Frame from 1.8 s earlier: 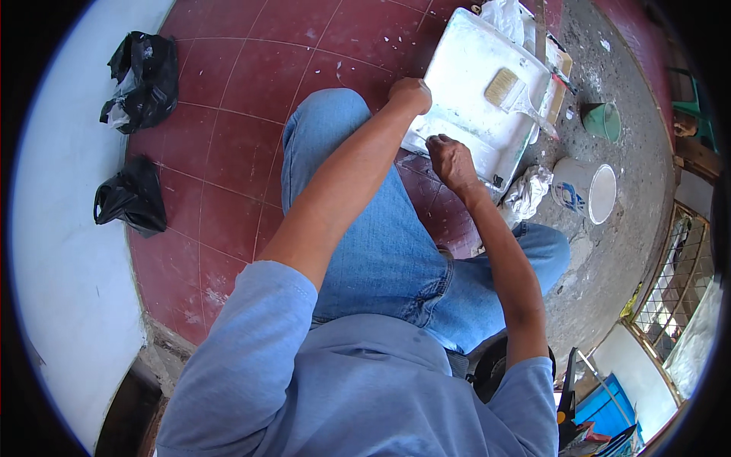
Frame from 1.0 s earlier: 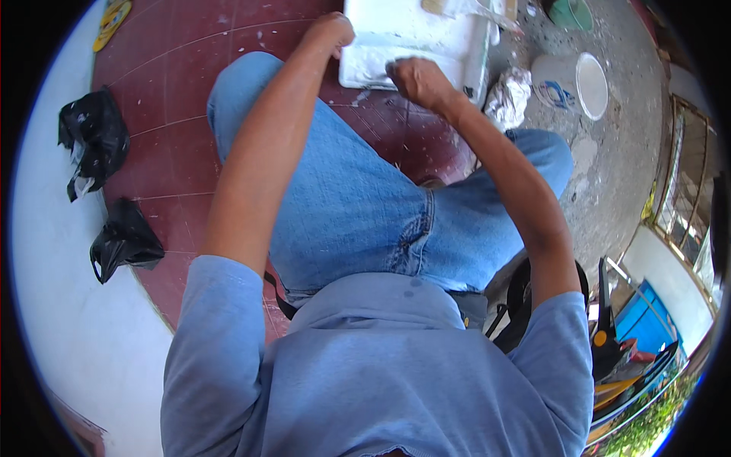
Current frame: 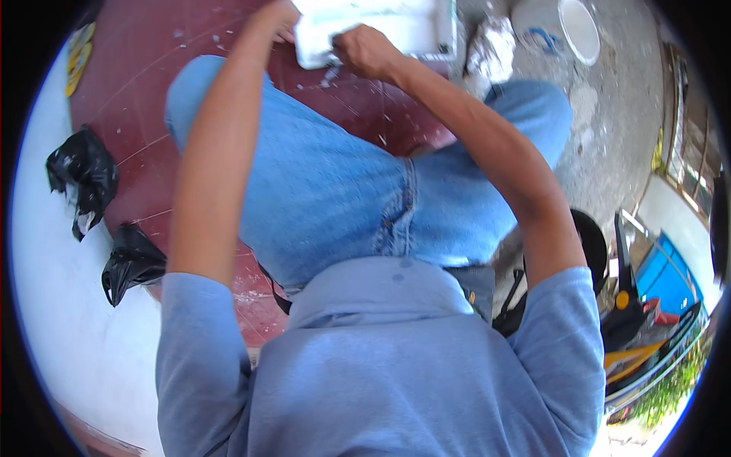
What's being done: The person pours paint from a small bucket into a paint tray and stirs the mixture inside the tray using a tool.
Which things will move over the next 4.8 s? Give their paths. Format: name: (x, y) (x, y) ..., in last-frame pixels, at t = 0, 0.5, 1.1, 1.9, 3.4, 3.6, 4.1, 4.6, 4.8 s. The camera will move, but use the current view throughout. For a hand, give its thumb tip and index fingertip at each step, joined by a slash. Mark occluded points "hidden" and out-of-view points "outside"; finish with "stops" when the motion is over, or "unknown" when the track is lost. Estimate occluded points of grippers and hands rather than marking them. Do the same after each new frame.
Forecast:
white paint tray: (375, 21) outside outside outside (357, 7) (353, 9) (344, 23) stops
small stirring brush: (335, 47) (374, 43) (386, 41) (434, 13) (437, 27) (439, 27) (421, 33) (434, 28) (412, 43)
left hand: (308, 19)/(306, 26) (305, 23)/(307, 31) (318, 4)/(299, 5) outside/(311, 7) (337, 53)/(342, 44) (336, 58)/(341, 48) (322, 70)/(327, 60) (324, 78)/(328, 66) (324, 79)/(329, 70)
right hand: (351, 49)/(355, 48) (380, 36)/(383, 41) (401, 30)/(404, 34) (454, 10)/(451, 14) (450, 26)/(452, 26) (455, 26)/(457, 25) (437, 29)/(440, 29) (443, 28)/(444, 27) (429, 37)/(431, 37)

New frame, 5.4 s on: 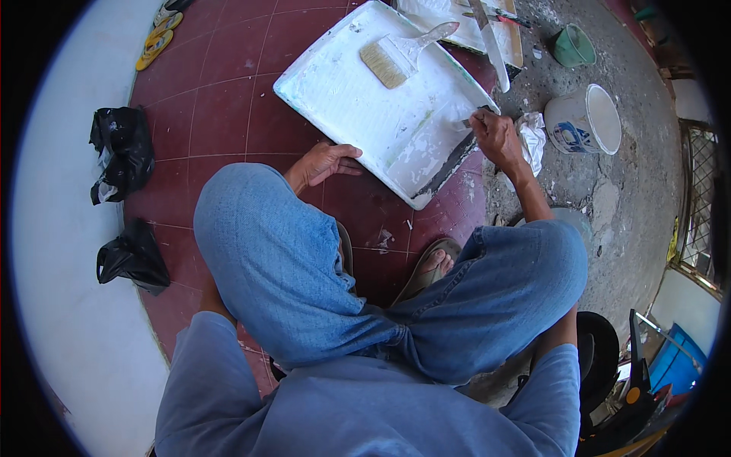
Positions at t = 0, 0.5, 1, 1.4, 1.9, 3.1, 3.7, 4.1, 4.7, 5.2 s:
small stirring brush: (466, 122) (478, 105) (467, 107) (478, 106) (468, 120) (483, 111) (444, 142) (428, 157) (428, 169) (432, 150)
right hand: (477, 114)/(477, 114) (483, 107)/(484, 107) (480, 104)/(480, 105) (483, 106)/(484, 106) (476, 112)/(478, 112) (487, 108)/(487, 112) (456, 133)/(458, 134) (439, 149)/(441, 149) (434, 162)/(434, 162) (440, 152)/(443, 152)

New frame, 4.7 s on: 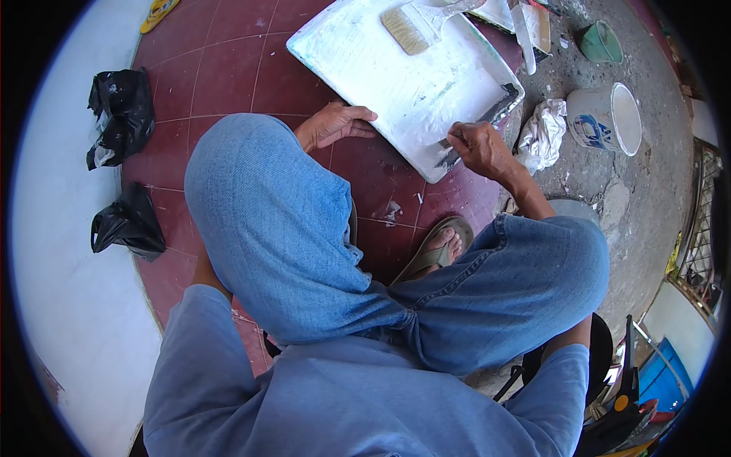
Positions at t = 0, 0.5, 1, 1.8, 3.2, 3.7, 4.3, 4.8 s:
small stirring brush: (445, 142) (452, 123) (439, 140) (446, 140) (448, 140) (447, 132) (481, 117) (486, 100)
right hand: (453, 135)/(453, 135) (461, 125)/(463, 126) (457, 140)/(458, 138) (460, 141)/(461, 137) (460, 142)/(462, 142) (467, 133)/(468, 132) (490, 117)/(492, 117) (496, 105)/(497, 105)

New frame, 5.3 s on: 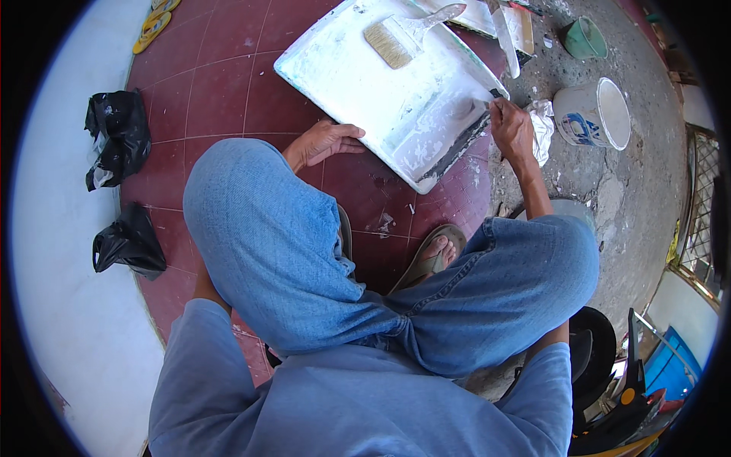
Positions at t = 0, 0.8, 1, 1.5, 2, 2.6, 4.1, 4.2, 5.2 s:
small stirring brush: (483, 104) (452, 121) (479, 107) (475, 91) (486, 97) (470, 92) (468, 96) (475, 95) (431, 147)
right hand: (491, 105)/(493, 106) (469, 122)/(471, 121) (490, 109)/(491, 108) (489, 98)/(489, 97) (493, 99)/(494, 102) (487, 93)/(488, 95) (483, 92)/(485, 97) (486, 95)/(488, 99) (444, 144)/(450, 146)

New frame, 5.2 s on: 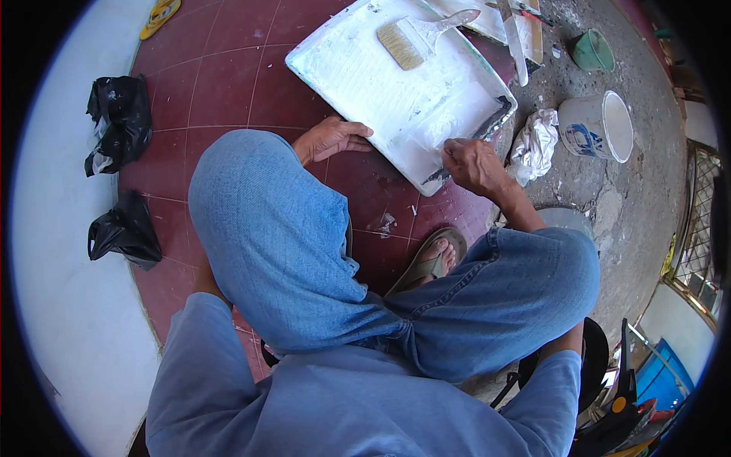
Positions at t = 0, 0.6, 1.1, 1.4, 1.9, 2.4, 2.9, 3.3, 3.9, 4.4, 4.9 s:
small stirring brush: (439, 150) (437, 145) (423, 162) (425, 159) (435, 146) (429, 157) (439, 151) (431, 157) (445, 148) (439, 140) (450, 142)
right hand: (451, 147)/(457, 149) (443, 144)/(446, 145) (436, 155)/(442, 157) (437, 153)/(438, 155) (441, 148)/(446, 150) (440, 156)/(446, 158) (447, 149)/(451, 150) (445, 148)/(448, 150) (456, 143)/(461, 148) (451, 143)/(454, 145) (463, 135)/(468, 139)

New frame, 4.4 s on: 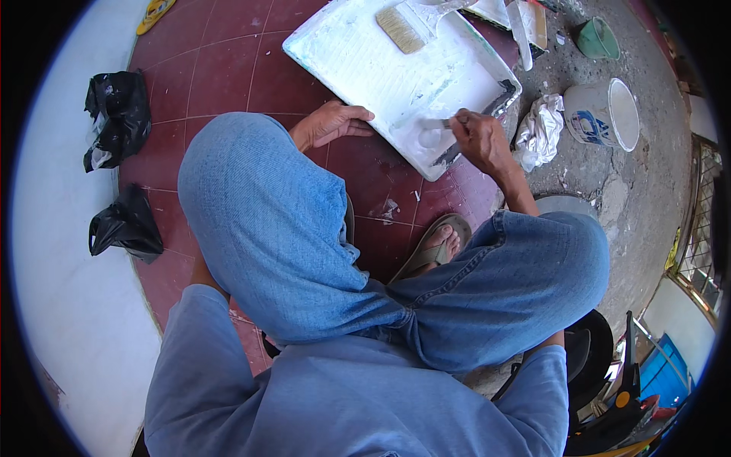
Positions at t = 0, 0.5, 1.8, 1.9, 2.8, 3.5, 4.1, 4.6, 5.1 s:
white paint tray: (401, 73) (399, 72) (398, 68) (398, 67) (399, 68) (396, 71) (400, 73) (422, 72) (410, 71)
small stirring brush: (440, 123) (450, 125) (470, 103) (478, 82) (476, 98) (499, 84) (460, 132) (426, 139) (432, 137)
left hand: (370, 113)/(376, 109) (369, 112)/(376, 107) (368, 117)/(376, 109) (367, 117)/(376, 109) (364, 115)/(378, 106) (360, 135)/(373, 120) (366, 129)/(378, 115) (377, 114)/(392, 103) (368, 118)/(380, 106)
right hand: (452, 125)/(455, 128) (464, 118)/(469, 122) (486, 94)/(489, 98) (491, 85)/(493, 88) (489, 95)/(492, 98) (510, 85)/(513, 86) (464, 146)/(470, 145) (438, 138)/(442, 138) (445, 138)/(449, 138)

